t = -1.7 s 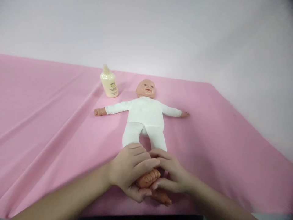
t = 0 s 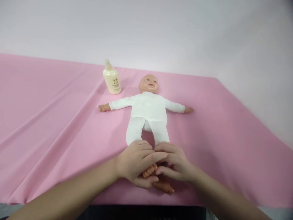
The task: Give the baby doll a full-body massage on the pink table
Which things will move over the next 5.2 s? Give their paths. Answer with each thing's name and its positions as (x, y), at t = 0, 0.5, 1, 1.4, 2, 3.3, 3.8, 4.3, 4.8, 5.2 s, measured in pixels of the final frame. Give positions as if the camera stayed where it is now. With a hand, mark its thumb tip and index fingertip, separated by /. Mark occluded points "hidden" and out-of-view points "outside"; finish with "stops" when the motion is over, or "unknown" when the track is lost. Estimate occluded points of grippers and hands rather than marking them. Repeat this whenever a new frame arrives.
left hand: (159, 181)/(170, 157) (158, 186)/(169, 159) (157, 189)/(169, 157) (157, 187)/(169, 157) (156, 188)/(169, 158) (158, 178)/(168, 156) stops
right hand: (156, 172)/(152, 162) (155, 176)/(152, 161) (159, 167)/(151, 162) (156, 173)/(152, 163) (158, 168)/(152, 163) (157, 163)/(152, 163) (156, 168)/(153, 164) (158, 164)/(153, 163) (156, 169)/(152, 163) (157, 168)/(152, 163)

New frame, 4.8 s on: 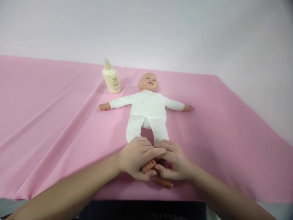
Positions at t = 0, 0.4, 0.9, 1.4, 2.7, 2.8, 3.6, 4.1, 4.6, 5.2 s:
left hand: (158, 175)/(168, 153) (157, 174)/(167, 153) (157, 173)/(167, 152) (158, 173)/(167, 153) (159, 175)/(168, 153) (159, 175)/(167, 153) (163, 185)/(169, 150) (160, 173)/(170, 146) (157, 174)/(170, 145) (156, 172)/(172, 152)
right hand: (156, 166)/(152, 160) (157, 165)/(152, 160) (157, 165)/(152, 160) (158, 161)/(152, 160) (154, 167)/(153, 160) (154, 167)/(153, 161) (154, 164)/(152, 156) (154, 165)/(152, 160) (158, 157)/(155, 162) (158, 158)/(156, 163)

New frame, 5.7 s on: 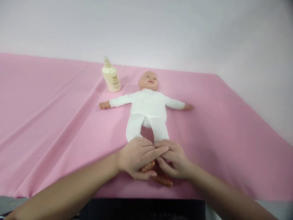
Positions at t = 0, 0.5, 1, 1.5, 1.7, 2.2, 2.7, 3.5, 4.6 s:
left hand: (158, 178)/(171, 148) (158, 175)/(171, 146) (158, 175)/(171, 145) (159, 175)/(171, 145) (159, 175)/(170, 146) (160, 171)/(169, 142) (160, 170)/(169, 141) (159, 169)/(169, 142) (159, 168)/(169, 142)
right hand: (158, 157)/(156, 162) (158, 157)/(156, 161) (155, 166)/(153, 160) (157, 160)/(153, 160) (157, 160)/(154, 160) (154, 162)/(156, 159) (154, 162)/(156, 159) (156, 161)/(155, 159) (158, 156)/(157, 161)

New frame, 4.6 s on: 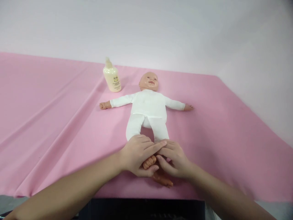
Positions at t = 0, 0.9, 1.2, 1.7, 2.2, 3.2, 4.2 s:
left hand: (158, 168)/(169, 142) (153, 160)/(173, 147) (152, 158)/(171, 146) (153, 154)/(164, 161) (152, 151)/(160, 159) (152, 153)/(167, 150) (153, 164)/(152, 167)
right hand: (158, 156)/(157, 161) (164, 157)/(157, 160) (170, 151)/(161, 152) (160, 159)/(148, 155) (158, 160)/(148, 157) (164, 169)/(164, 151) (166, 171)/(168, 161)

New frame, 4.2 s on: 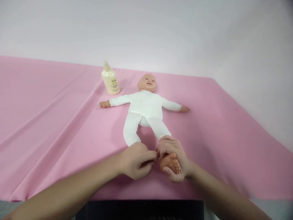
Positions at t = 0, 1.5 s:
left hand: (151, 163)/(150, 166) (141, 127)/(146, 125)
right hand: (163, 170)/(165, 160) (147, 178)/(155, 159)

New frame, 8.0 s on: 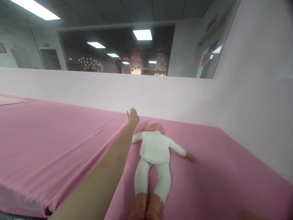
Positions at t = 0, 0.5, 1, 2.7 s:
left hand: (139, 116)/(137, 110) (171, 140)/(171, 124) (155, 137)/(155, 128) (160, 152)/(167, 150)

